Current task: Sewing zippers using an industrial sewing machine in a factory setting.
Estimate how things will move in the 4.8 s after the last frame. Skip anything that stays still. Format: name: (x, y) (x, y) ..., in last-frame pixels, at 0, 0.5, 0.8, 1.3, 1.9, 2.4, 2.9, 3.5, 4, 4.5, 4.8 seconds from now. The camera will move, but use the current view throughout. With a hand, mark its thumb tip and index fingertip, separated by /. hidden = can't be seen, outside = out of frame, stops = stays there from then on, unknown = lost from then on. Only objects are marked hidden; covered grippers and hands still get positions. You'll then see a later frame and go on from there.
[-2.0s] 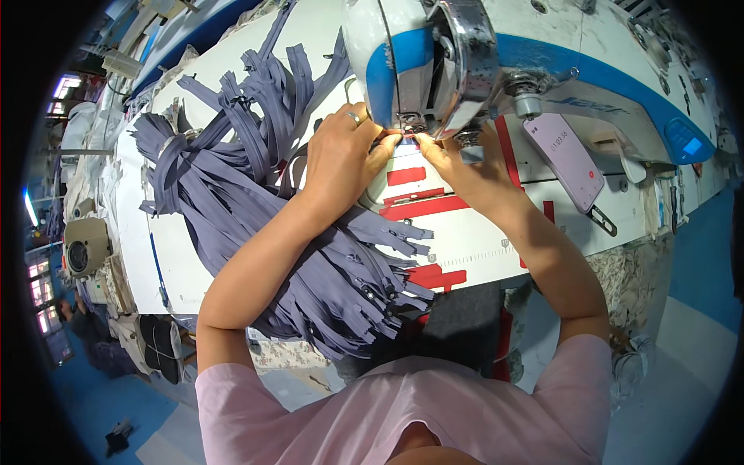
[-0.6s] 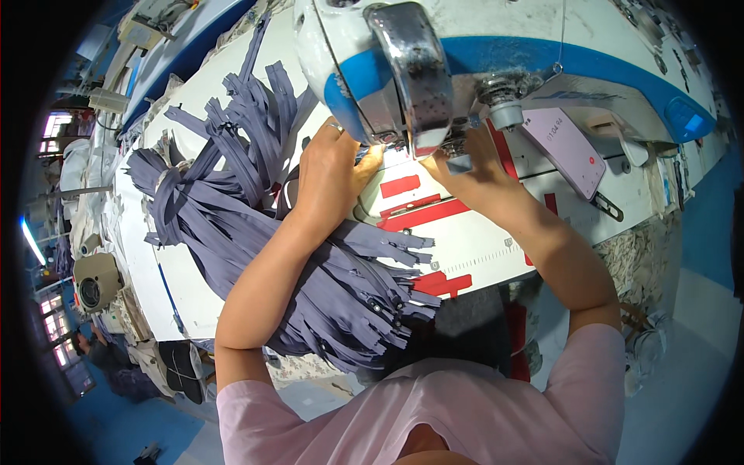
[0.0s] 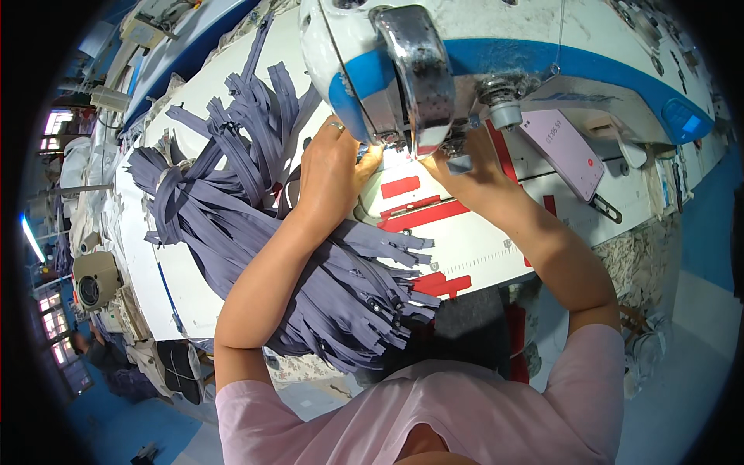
gray-purple zipper: hidden hidden hidden hidden hidden (379, 235) (383, 232) (377, 184) (385, 181) stops
left hand: (373, 153)/(366, 136) (375, 155)/(367, 136) (375, 156)/(366, 138) (377, 158)/(366, 143) (359, 163)/(340, 157) (351, 227)/(359, 204) (378, 234)/(378, 220) (395, 201)/(369, 196) (380, 183)/(369, 184) (375, 176)/(361, 177) (377, 177)/(366, 176)
right hand: (420, 155)/(424, 142) (417, 156)/(425, 151) (421, 156)/(426, 145) (422, 156)/(428, 146) (450, 167)/(460, 162) (427, 177)/(437, 171) (412, 204)/(419, 186) (406, 174)/(401, 166) (406, 180)/(403, 171) (402, 181)/(400, 176) (399, 180)/(399, 175)

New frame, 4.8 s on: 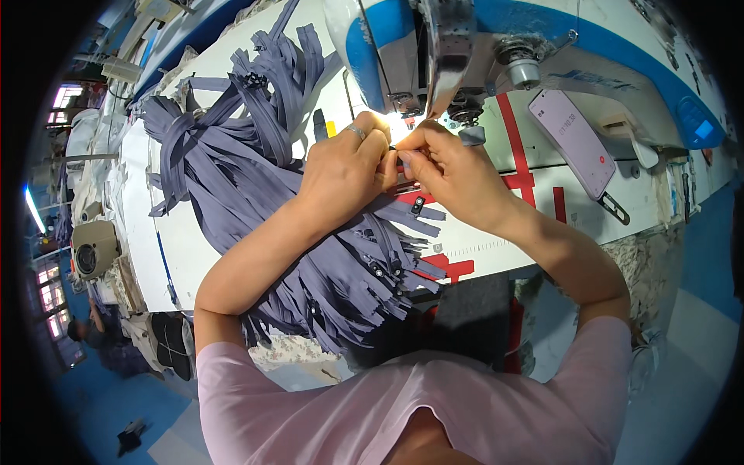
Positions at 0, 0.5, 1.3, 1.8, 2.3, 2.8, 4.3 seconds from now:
gray-purple zipper: (395, 156) (396, 155) (390, 148) (409, 144) (414, 141) (399, 129) (369, 122)
left hand: (385, 154)/(375, 153) (390, 162)/(377, 158) (376, 150)/(368, 131) (395, 155)/(392, 147) (408, 152)/(400, 147) (398, 134)/(388, 124) (390, 130)/(379, 115)
right hand: (408, 159)/(408, 154) (414, 158)/(414, 151) (421, 146)/(427, 147) (437, 144)/(436, 134) (438, 145)/(446, 141) (424, 136)/(432, 125) (436, 147)/(439, 104)

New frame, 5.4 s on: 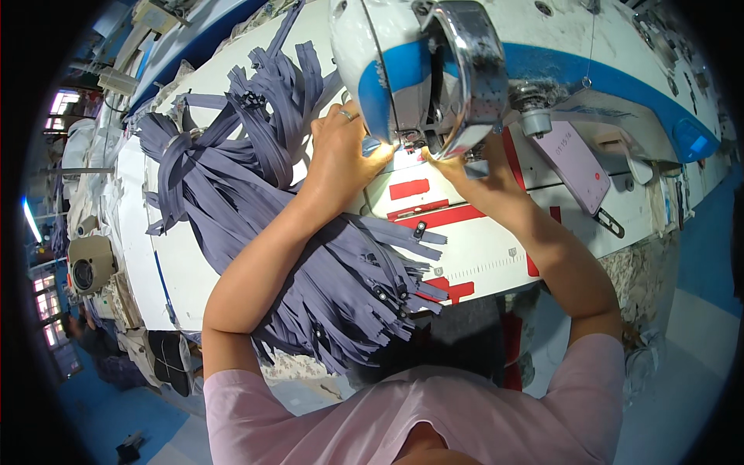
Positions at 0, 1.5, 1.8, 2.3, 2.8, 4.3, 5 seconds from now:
gray-purple zipper: (372, 144) (240, 138) hidden hidden hidden hidden hidden
gray-purple zipper: hidden hidden hidden (421, 179) (394, 170) (430, 166) (399, 160)
left hand: (389, 156)/(384, 139) (243, 142)/(239, 123) (393, 246)/(393, 233) (425, 185)/(406, 178) (385, 179)/(379, 173) (407, 183)/(408, 167) (373, 184)/(384, 166)
right hand: (436, 172)/(440, 128) (447, 153)/(443, 134) (468, 166)/(451, 145) (435, 184)/(428, 176) (421, 177)/(415, 176) (461, 160)/(458, 157) (440, 171)/(426, 154)

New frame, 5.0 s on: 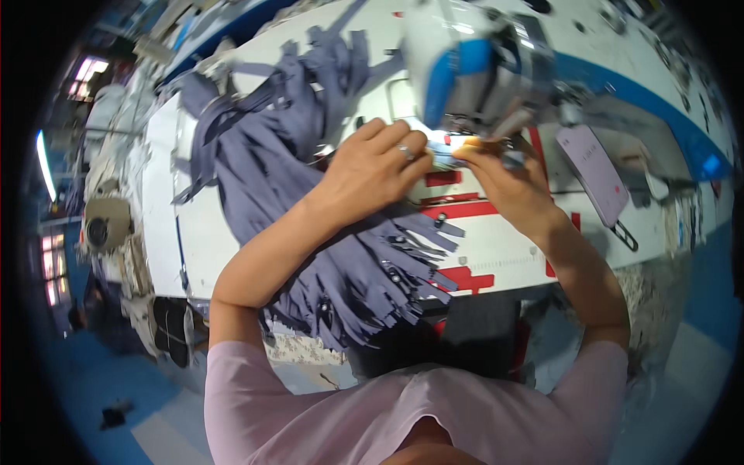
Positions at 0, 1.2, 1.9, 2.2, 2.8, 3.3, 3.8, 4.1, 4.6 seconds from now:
gray-purple zipper: (439, 155) (449, 156) (442, 152) (436, 151) (417, 144) stops
left hand: (414, 173)/(426, 158) (442, 161)/(433, 152) (438, 147)/(418, 143) (435, 145)/(418, 137) (428, 149)/(417, 137) (427, 149)/(419, 131) (426, 152)/(421, 138) stops
right hand: (476, 171)/(465, 153) (468, 171)/(475, 159) (468, 160)/(475, 144) (468, 160)/(476, 140) (485, 166)/(478, 131) (482, 164)/(487, 129) (483, 174)/(481, 145) (488, 173)/(490, 144) (495, 170)/(492, 159)

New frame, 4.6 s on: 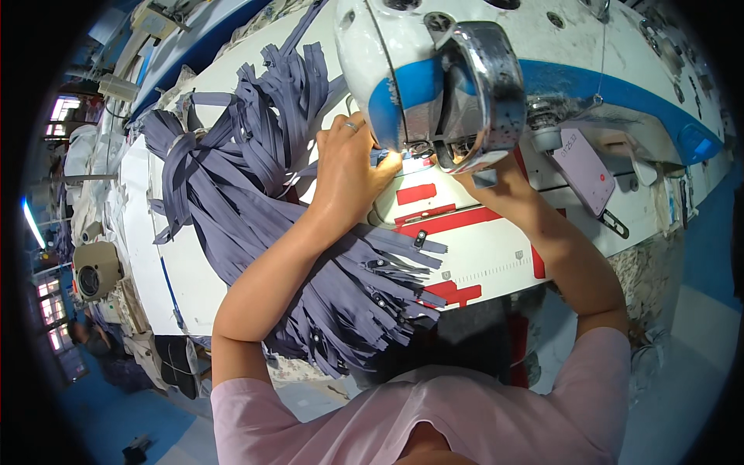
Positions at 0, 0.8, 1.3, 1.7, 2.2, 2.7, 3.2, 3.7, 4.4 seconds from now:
gray-purple zipper: hidden hidden (367, 231) (361, 197) (372, 180) (410, 179) (414, 166) (403, 160) (389, 154)
left hand: (394, 164)/(385, 150) (379, 153)/(365, 147) (327, 221)/(337, 203) (334, 212)/(336, 198) (347, 199)/(350, 193) (399, 186)/(394, 179) (406, 177)/(400, 168) (402, 168)/(393, 156) (398, 163)/(399, 140)
right hand: (465, 169)/(461, 158) (455, 169)/(456, 149) (447, 152)/(471, 149) (418, 180)/(408, 195) (422, 173)/(409, 165) (447, 170)/(443, 157) (455, 187)/(436, 170) (433, 164)/(439, 153) (451, 160)/(442, 141)

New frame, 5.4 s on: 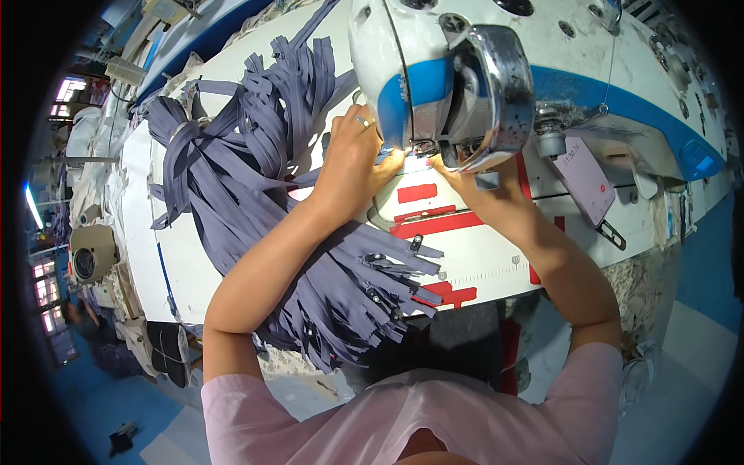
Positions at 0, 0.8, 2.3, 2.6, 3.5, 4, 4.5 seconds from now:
gray-purple zipper: hidden hidden hidden (389, 240) (422, 201) (418, 196) (412, 187)
left hand: (393, 166)/(394, 138) (396, 161)/(391, 136) (309, 108)/(308, 99) (366, 207)/(365, 183) (422, 208)/(419, 189) (410, 197)/(408, 176) (395, 186)/(392, 174)
right hand: (438, 168)/(446, 161) (435, 166)/(446, 158) (457, 177)/(464, 173) (452, 195)/(457, 191) (442, 195)/(440, 176) (439, 191)/(439, 182) (437, 188)/(439, 180)

